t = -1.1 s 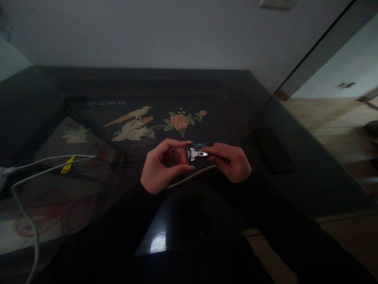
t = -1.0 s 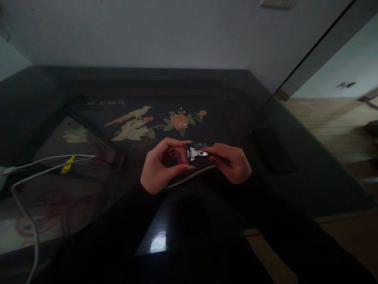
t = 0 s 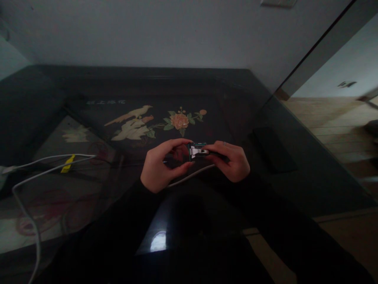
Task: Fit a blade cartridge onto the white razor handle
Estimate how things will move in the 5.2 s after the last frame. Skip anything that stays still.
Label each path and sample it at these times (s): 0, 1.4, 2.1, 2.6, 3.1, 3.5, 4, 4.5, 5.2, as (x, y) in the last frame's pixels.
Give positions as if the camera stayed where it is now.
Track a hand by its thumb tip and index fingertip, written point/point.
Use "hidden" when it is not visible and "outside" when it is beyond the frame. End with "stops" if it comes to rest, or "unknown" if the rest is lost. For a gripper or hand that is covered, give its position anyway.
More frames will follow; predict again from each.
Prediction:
white and black razor handle: (210, 152) (210, 152) (210, 151) (210, 151) (212, 151) (221, 138) (223, 137) (226, 141) (227, 144)
green razor blade cartridge: (190, 151) (190, 149) (190, 149) (190, 148) (190, 149) (203, 132) (212, 127) (216, 133) (221, 132)
left hand: (192, 162)/(192, 143) (194, 160)/(192, 140) (190, 160)/(192, 141) (194, 159)/(192, 140) (194, 159)/(191, 140) (190, 150)/(188, 135) (195, 166)/(199, 162) (195, 174)/(198, 168) (193, 175)/(193, 172)
right hand: (205, 156)/(200, 151) (205, 155)/(199, 150) (205, 155)/(200, 149) (205, 155)/(199, 151) (205, 155)/(201, 149) (216, 141)/(214, 137) (221, 139)/(220, 136) (225, 141)/(225, 140) (227, 150)/(228, 143)

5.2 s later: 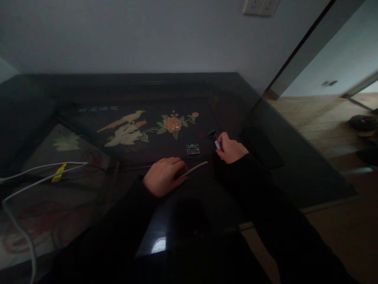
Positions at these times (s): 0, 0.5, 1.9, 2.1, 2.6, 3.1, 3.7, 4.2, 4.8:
white toothbrush: (185, 174) (193, 173) (212, 151) (209, 151) (207, 151) (204, 151) (206, 151) (206, 151) (202, 149)
left hand: (185, 176)/(185, 173) (187, 174)/(188, 173) (210, 154)/(211, 153) (207, 154)/(209, 153) (204, 154)/(209, 153) (200, 154)/(206, 153) (204, 155)/(207, 154) (205, 154)/(209, 150) (184, 155)/(185, 140)
right hand: (218, 150)/(219, 143) (218, 150)/(219, 145) (219, 151)/(219, 144) (218, 151)/(218, 145) (217, 152)/(217, 145) (216, 152)/(217, 145) (216, 151)/(216, 145) (215, 150)/(216, 145) (200, 147)/(199, 146)

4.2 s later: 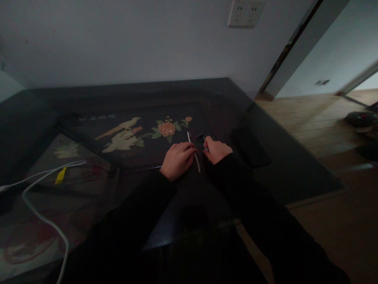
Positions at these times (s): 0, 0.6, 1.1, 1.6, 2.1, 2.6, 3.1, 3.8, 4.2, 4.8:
spare green razor blade cartridge: hidden (179, 148) (178, 155) (178, 155) (179, 156) (179, 156) (178, 157) (177, 147) (175, 154) (175, 151)
left hand: (194, 154)/(198, 151) (175, 157)/(176, 143) (177, 164)/(177, 153) (178, 162)/(177, 155) (177, 161)/(176, 155) (177, 161)/(177, 155) (178, 162)/(178, 156) (174, 154)/(175, 146) (178, 158)/(177, 147) (174, 152)/(181, 156)
right hand: (205, 151)/(206, 146) (189, 148)/(189, 148) (184, 153)/(183, 152) (184, 156)/(182, 154) (184, 156)/(183, 153) (184, 156)/(183, 154) (182, 156)/(182, 155) (181, 148)/(183, 151) (177, 154)/(181, 157) (180, 150)/(179, 149)

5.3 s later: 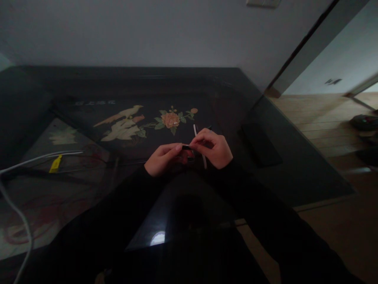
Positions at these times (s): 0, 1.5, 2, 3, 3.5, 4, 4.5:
clear plastic cartridge case: (188, 155) (188, 155) (186, 153) (187, 154) (188, 154) (206, 136) (226, 140)
spare green razor blade cartridge: (186, 147) (184, 150) (185, 149) (186, 150) (187, 151) (206, 132) (226, 137)
left hand: (185, 146)/(191, 151) (181, 152)/(183, 149) (181, 154)/(184, 148) (182, 153)/(185, 149) (181, 153)/(183, 147) (180, 145)/(183, 141) (211, 172)/(210, 156)
right hand: (188, 144)/(191, 146) (187, 154)/(188, 152) (187, 153)/(188, 149) (187, 153)/(188, 148) (182, 165)/(185, 149) (200, 144)/(205, 132) (224, 147)/(223, 138)

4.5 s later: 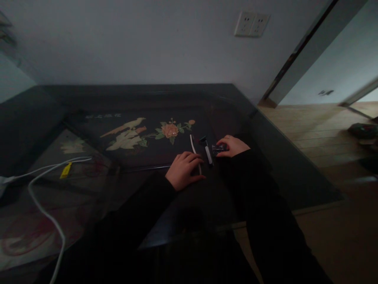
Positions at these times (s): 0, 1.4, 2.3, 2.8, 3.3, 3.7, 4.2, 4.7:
clear plastic cartridge case: (219, 148) (213, 148) (216, 148) (213, 149) (209, 149) stops
spare green razor blade cartridge: (219, 146) hidden (216, 146) (213, 146) (208, 146) stops
left hand: (204, 178)/(204, 163) (193, 179)/(193, 168) (193, 177)/(192, 167) (180, 179)/(180, 185) (176, 221)/(167, 224) (177, 214)/(173, 218) (179, 212)/(173, 215) (179, 211)/(172, 214)
right hand: (217, 155)/(217, 146) (202, 147)/(208, 145) (212, 156)/(210, 145) (196, 149)/(198, 158) (169, 213)/(183, 215) (168, 211)/(181, 210) (169, 212)/(181, 207) (169, 214)/(180, 205)

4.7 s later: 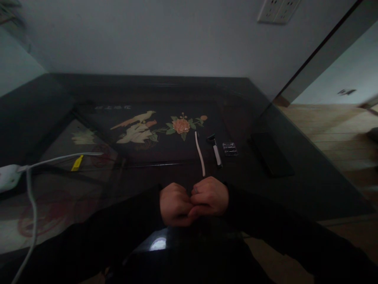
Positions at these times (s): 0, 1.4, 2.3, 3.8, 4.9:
white toothbrush: (200, 154) (200, 154) (200, 154) (200, 154) (175, 146)
left hand: (197, 215)/(188, 217) (197, 213)/(188, 215) (197, 212)/(187, 214) (195, 183)/(195, 184) (178, 155)/(178, 152)
right hand: (189, 219)/(196, 207) (189, 215)/(195, 205) (189, 215)/(195, 206) (195, 173)/(202, 180) (213, 153)/(215, 152)

